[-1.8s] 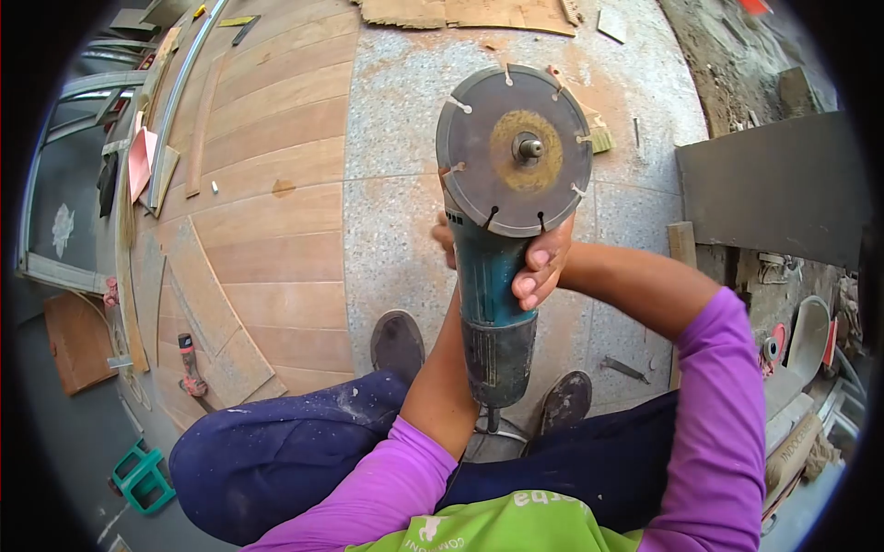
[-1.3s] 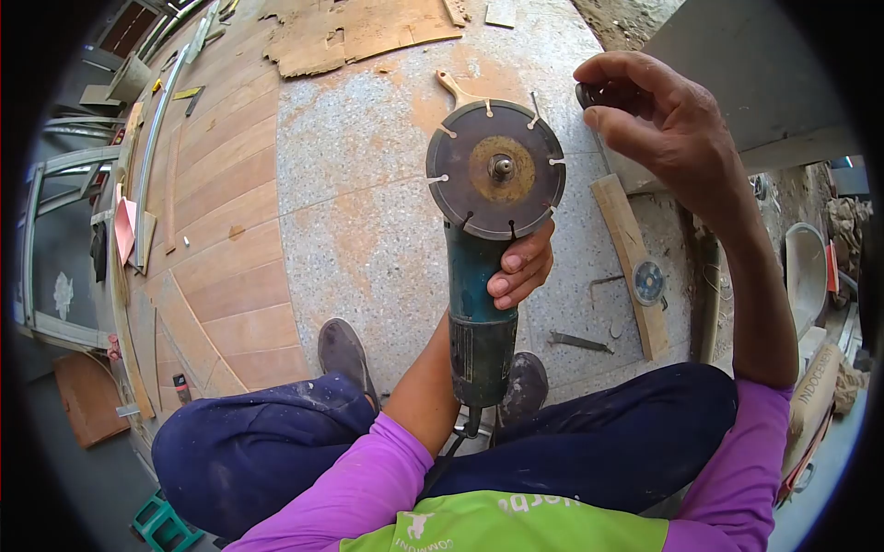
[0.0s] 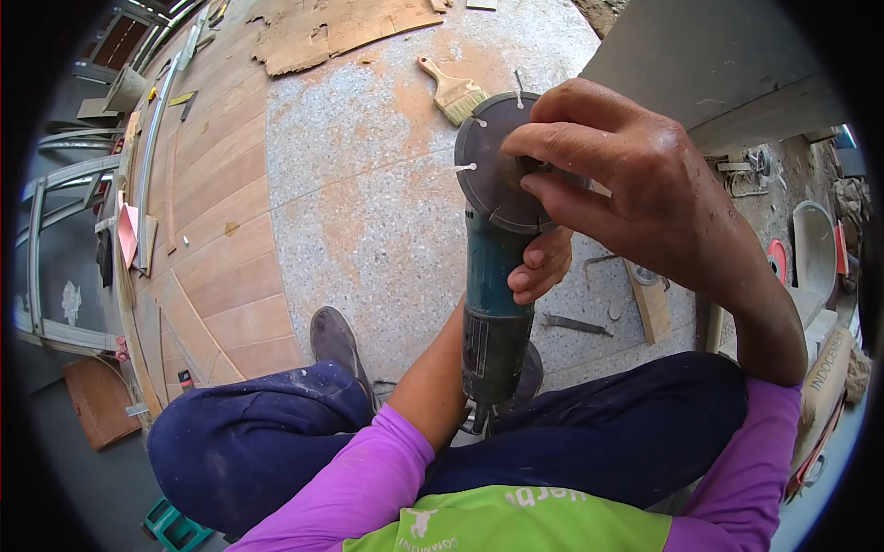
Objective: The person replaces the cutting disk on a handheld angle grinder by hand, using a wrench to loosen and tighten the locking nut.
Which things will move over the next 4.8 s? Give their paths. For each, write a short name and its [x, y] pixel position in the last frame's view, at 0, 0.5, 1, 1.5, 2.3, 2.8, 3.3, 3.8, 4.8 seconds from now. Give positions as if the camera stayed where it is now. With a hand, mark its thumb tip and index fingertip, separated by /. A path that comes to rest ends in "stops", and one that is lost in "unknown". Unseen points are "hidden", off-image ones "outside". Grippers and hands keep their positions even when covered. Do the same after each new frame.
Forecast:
teal angle grinder with cutting disk: [497, 273] [501, 272] [502, 266] [506, 266] [508, 269] [503, 265] [502, 265] [506, 265] [514, 265]
round metal locking nut: [526, 164] [543, 160] [544, 158] [548, 157] [556, 159] [545, 151] [544, 152] [547, 153] [563, 152]
left hand: [493, 182]/[546, 201] [502, 185]/[551, 206] [497, 174]/[553, 196] [479, 161]/[564, 185] [476, 171]/[562, 196] [480, 170]/[554, 191] [481, 170]/[565, 179] [470, 164]/[563, 184] [483, 157]/[573, 187]
right hand: [553, 180]/[525, 155] [565, 179]/[537, 147] [562, 175]/[538, 149] [566, 175]/[554, 149] [572, 173]/[563, 143] [563, 162]/[571, 150] [584, 171]/[578, 144] [587, 172]/[585, 150] [566, 155]/[593, 144]

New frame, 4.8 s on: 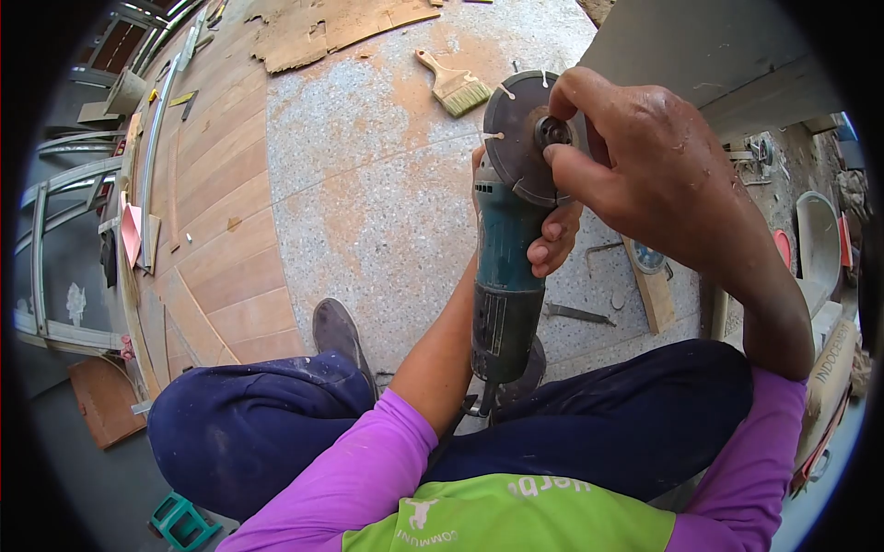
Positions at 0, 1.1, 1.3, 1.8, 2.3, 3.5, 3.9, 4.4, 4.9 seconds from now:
teal angle grinder with cutting disk: [508, 248] [515, 303] [468, 289] [458, 324] [389, 358] [268, 491] [125, 405] [113, 290] [179, 321]
round metal locking nut: [551, 134] [584, 173] [512, 127] [481, 139] [394, 151] [203, 487] hidden hidden hidden
flat black grinder wrench: [580, 315] [552, 310] [551, 310] [623, 216] [584, 144] [117, 481] [89, 399] [81, 318] [84, 273]
left hand: [476, 144]/[564, 169] [437, 131]/[592, 186] [377, 126]/[544, 167] [353, 163]/[534, 214] [354, 205]/[480, 237] [203, 241]/[305, 266] [152, 289]/[209, 295] [134, 264]/[170, 269] [109, 271]/[144, 276]
right hand: [553, 136]/[581, 125] [570, 314]/[576, 308] [569, 316]/[574, 308] [639, 221]/[635, 218] [671, 171]/[654, 102] unknown

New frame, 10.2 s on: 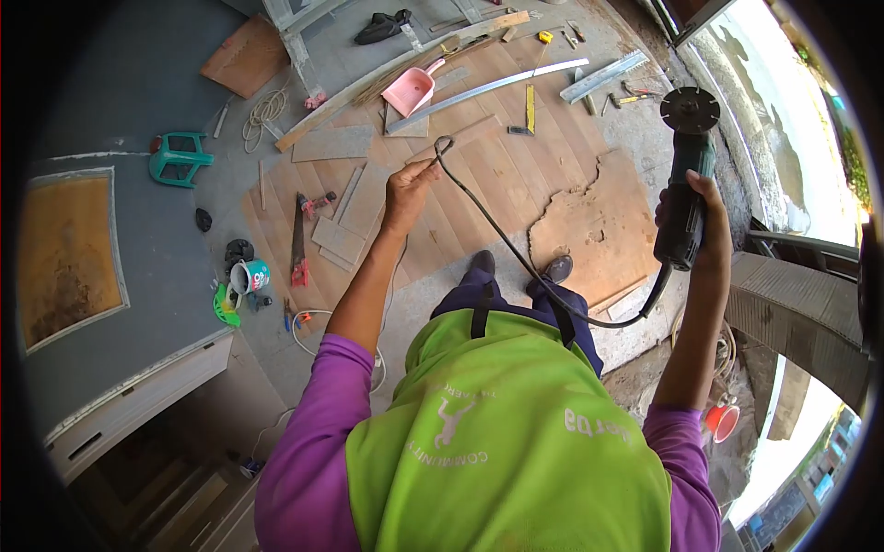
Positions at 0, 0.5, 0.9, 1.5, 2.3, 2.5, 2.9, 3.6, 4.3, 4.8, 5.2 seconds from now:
teal angle grinder with cutting disk: [687, 179] [781, 167] [729, 82] [688, 165] hidden hidden [838, 183] [766, 126] [804, 200] [815, 208] [809, 169]
left hand: [435, 168]/[439, 162] [544, 228]/[544, 227] [541, 273]/[539, 275] [438, 91]/[451, 102] [581, 135]/[615, 55] [739, 158]/[757, 70] unknown
right hand: [693, 172]/[673, 183] [818, 184]/[798, 144] [679, 78]/[733, 77] [714, 189]/[660, 138] unknown

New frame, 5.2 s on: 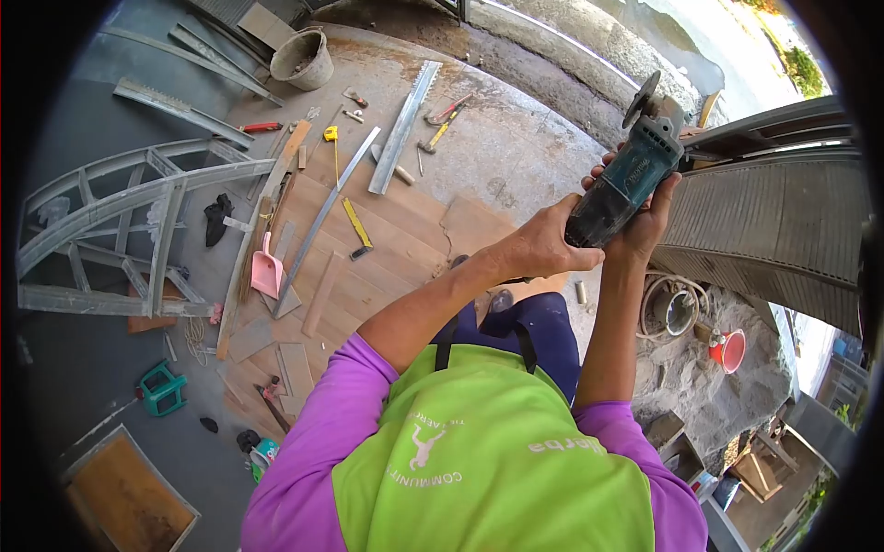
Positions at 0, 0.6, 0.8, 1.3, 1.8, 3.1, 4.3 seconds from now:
teal angle grinder with cutting disk: [628, 177] [663, 59] [677, 42] [656, 23] [639, 25] [659, 79] [575, 93]
left hand: [598, 260]/[589, 221] [663, 107]/[643, 87] [680, 86]/[659, 67] [659, 53]/[641, 39] [642, 49]/[630, 40] [595, 110]/[593, 111] unknown
right hand: [680, 182]/[623, 147] [693, 58]/[649, 43] [705, 44]/[667, 25] [681, 24]/[646, 7] [657, 22]/[630, 15] [654, 75]/[655, 80] [576, 95]/[578, 94]

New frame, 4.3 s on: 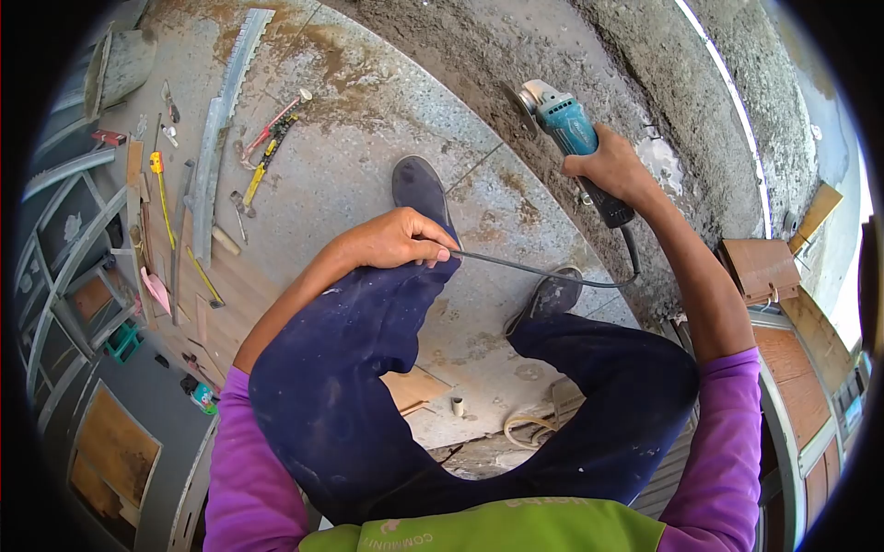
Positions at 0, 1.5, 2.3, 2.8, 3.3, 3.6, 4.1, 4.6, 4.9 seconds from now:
teal angle grinder with cutting disk: [577, 145] [521, 127] [521, 114] [511, 114] [507, 113] [509, 113] [513, 110] [504, 107] [504, 106]
right hand: [570, 165]/[590, 143] [516, 150]/[539, 122] [514, 141]/[538, 112] [508, 140]/[529, 111] [503, 139]/[525, 112] [506, 137]/[529, 109] [508, 135]/[531, 108] [500, 132]/[522, 105] [500, 132]/[523, 104]

